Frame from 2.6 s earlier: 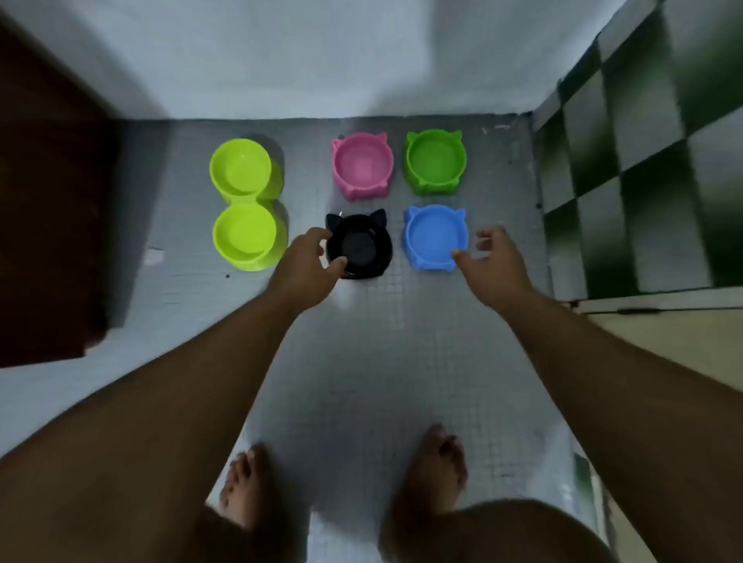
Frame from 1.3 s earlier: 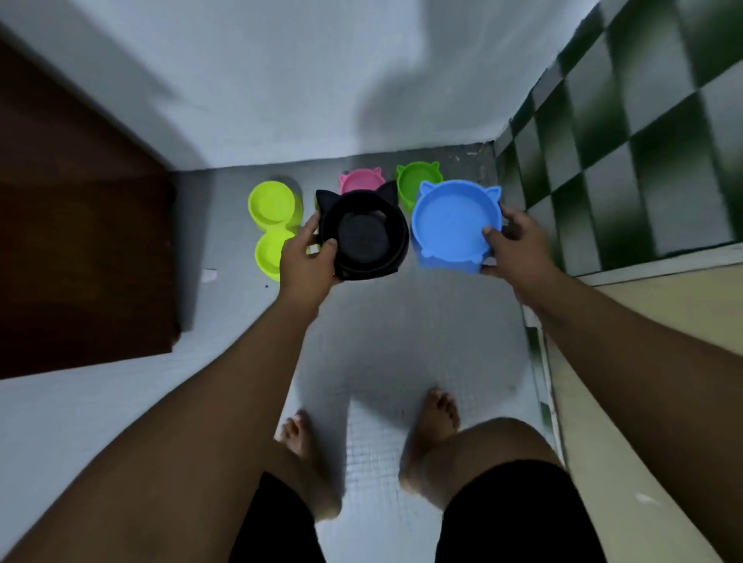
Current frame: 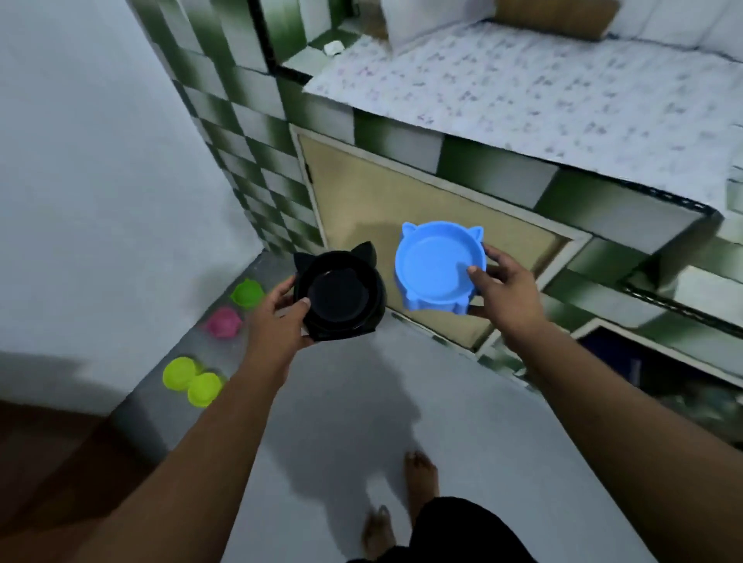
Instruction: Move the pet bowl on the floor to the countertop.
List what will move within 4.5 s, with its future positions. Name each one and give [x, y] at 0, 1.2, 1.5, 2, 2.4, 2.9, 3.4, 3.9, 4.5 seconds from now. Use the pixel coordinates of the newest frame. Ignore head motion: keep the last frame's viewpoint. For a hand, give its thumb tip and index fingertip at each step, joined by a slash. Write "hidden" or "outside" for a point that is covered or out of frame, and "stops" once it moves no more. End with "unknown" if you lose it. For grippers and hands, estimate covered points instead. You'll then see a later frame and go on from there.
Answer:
black cat-ear pet bowl: [340, 294] outside outside outside outside outside outside outside hidden
blue cat-ear pet bowl: [440, 266] outside outside outside outside outside outside outside hidden
left hand: [305, 298]/[298, 274] outside outside outside outside outside outside outside [535, 410]/[523, 403]
right hand: [469, 266]/[476, 246] outside outside outside outside outside outside outside [611, 357]/[587, 322]

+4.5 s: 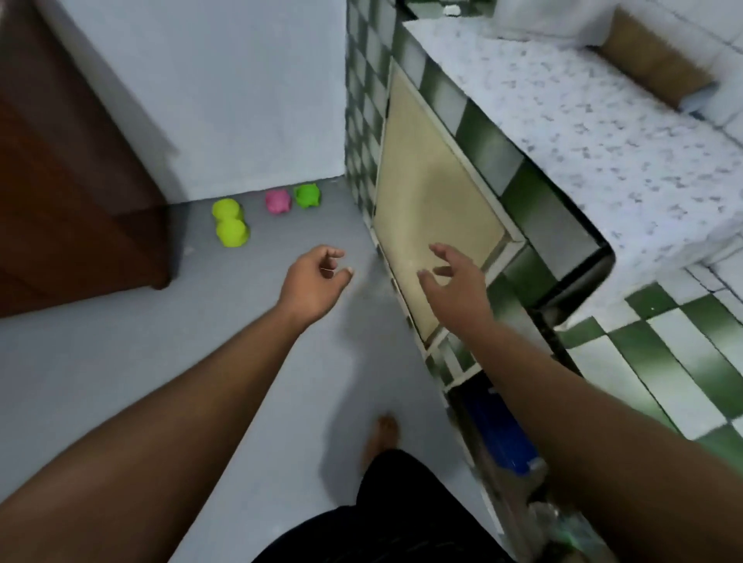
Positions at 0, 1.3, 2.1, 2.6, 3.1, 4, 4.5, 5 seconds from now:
pink cat-ear pet bowl: [277, 201] [277, 201] [277, 201] [275, 205] [276, 206] [252, 140] [258, 109] [293, 125]
green cat-ear pet bowl: [306, 195] [306, 195] [306, 195] [306, 197] [304, 198] [294, 119] [317, 91] [366, 112]
left hand: [350, 271]/[345, 260] [261, 156]/[251, 155] [273, 200]/[263, 200] [269, 210]/[262, 207] [267, 207]/[264, 207] [232, 140]/[232, 128] [235, 109]/[233, 93] [262, 111]/[267, 97]
right hand: [421, 269]/[431, 245] [300, 142]/[306, 138] [304, 192]/[320, 193] [317, 193]/[317, 192] [313, 195]/[313, 190] [307, 118]/[306, 109] [335, 87]/[339, 81] [389, 115]/[401, 106]

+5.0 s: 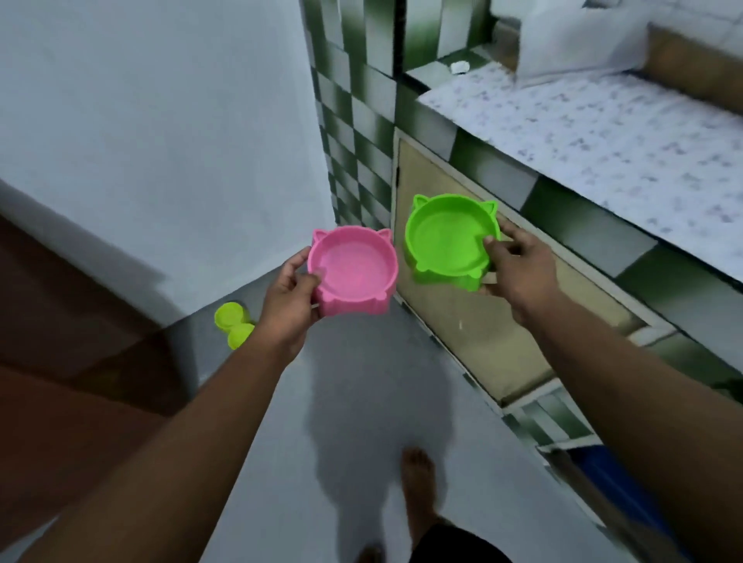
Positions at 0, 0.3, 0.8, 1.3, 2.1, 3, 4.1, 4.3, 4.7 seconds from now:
pink cat-ear pet bowl: [353, 269] [488, 359] outside outside outside outside outside hidden hidden
green cat-ear pet bowl: [452, 239] [623, 346] outside outside outside outside hidden hidden hidden
left hand: [321, 275]/[320, 252] [422, 334]/[429, 304] outside outside outside outside [678, 541]/[661, 527] [540, 533]/[531, 528] [376, 432]/[368, 434]
right hand: [486, 238]/[491, 220] [659, 346]/[666, 320] outside outside outside outside outside [664, 496]/[659, 453] [461, 373]/[455, 347]

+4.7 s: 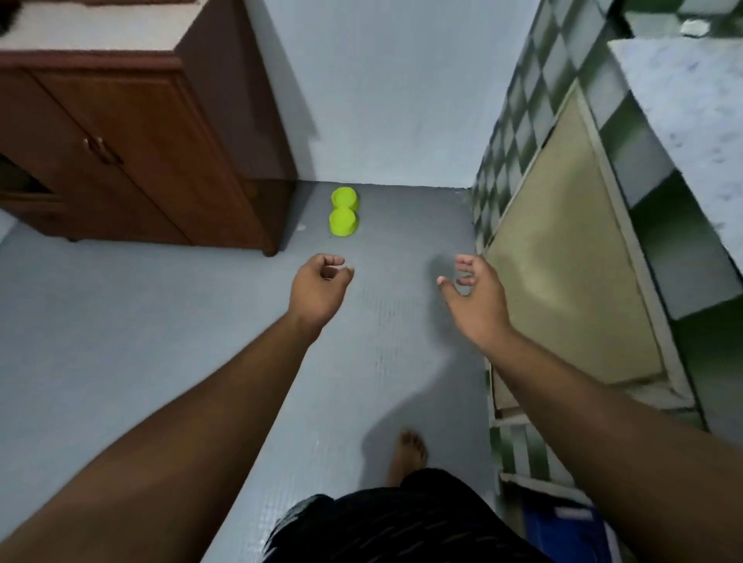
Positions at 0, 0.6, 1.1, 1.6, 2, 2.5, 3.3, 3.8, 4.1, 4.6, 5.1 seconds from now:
lime double pet bowl: [344, 210] [344, 210] [344, 210] [344, 210] [344, 210] [336, 184] [339, 101] [398, 106] [443, 158] [469, 295] outside
left hand: [349, 267]/[344, 266] [339, 168]/[335, 172] [320, 147]/[315, 154] [331, 199]/[326, 204] [341, 224]/[335, 229] [314, 194]/[311, 191] [294, 100]/[297, 95] [336, 97]/[341, 91] [374, 131]/[384, 123] [409, 216]/[420, 211] [595, 495]/[613, 493]
right hand: [441, 279]/[455, 263] [403, 157]/[411, 149] [370, 161]/[373, 155] [354, 191]/[358, 187] [342, 194]/[351, 189] [353, 170]/[353, 172] [382, 89]/[381, 101] [463, 95]/[459, 113] [528, 165]/[519, 185] [575, 379]/[550, 390] outside

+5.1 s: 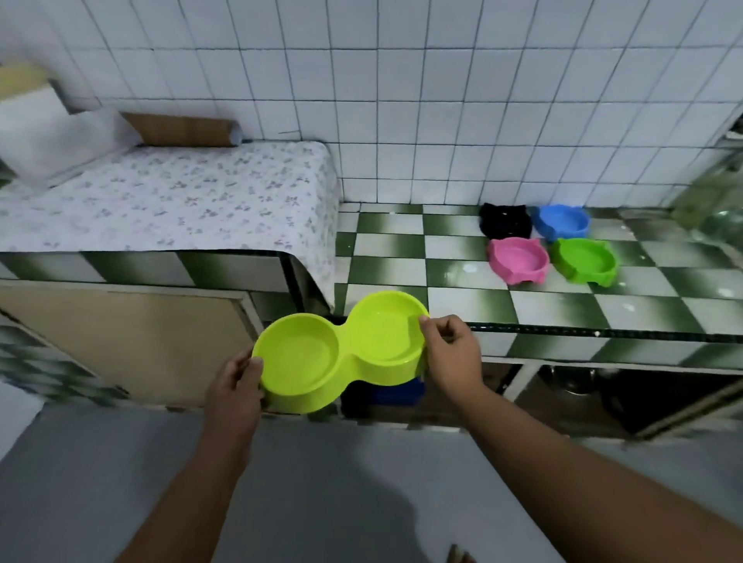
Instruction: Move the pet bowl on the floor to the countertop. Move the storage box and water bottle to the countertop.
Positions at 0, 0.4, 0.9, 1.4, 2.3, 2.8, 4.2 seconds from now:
lime double pet bowl: [344, 349] [463, 308] [470, 259] [463, 242] stops
left hand: [255, 359]/[257, 348] [388, 305]/[387, 294] [428, 286]/[414, 272] [470, 276]/[452, 264] [468, 275]/[455, 276] [468, 266]/[438, 262] [387, 387]/[370, 369]
right hand: [424, 318]/[427, 338] [540, 288]/[541, 307] [518, 231]/[518, 233] [476, 216]/[475, 221] [478, 215]/[483, 212] [492, 240]/[494, 234] [414, 385]/[426, 369]

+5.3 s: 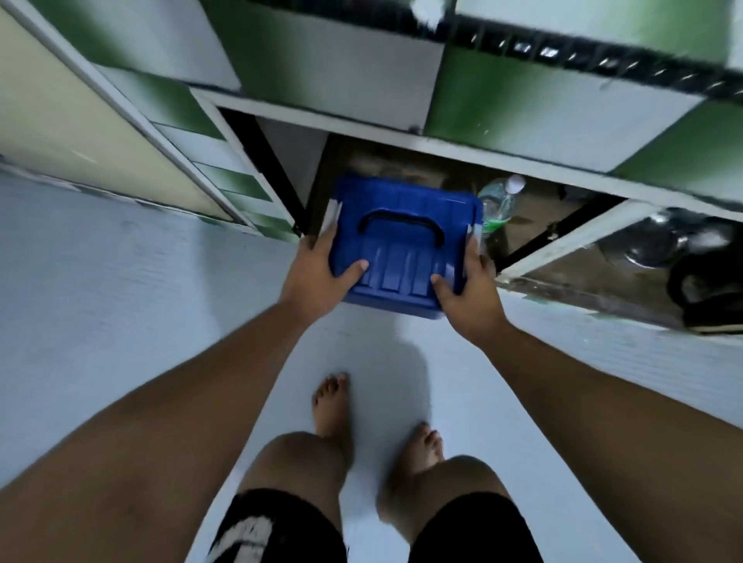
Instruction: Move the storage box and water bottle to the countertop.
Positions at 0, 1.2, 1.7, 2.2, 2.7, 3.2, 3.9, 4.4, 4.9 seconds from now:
blue storage box with handle: [402, 245] outside outside outside outside outside hidden hidden hidden
clear plastic water bottle: [497, 204] [497, 204] [497, 204] [497, 204] [497, 204] [497, 204] [501, 207] [497, 208] [489, 228]
left hand: [369, 258]/[337, 220] outside outside outside outside [565, 274]/[555, 231] [457, 240]/[453, 212] [475, 240]/[483, 212] [476, 256]/[485, 224]

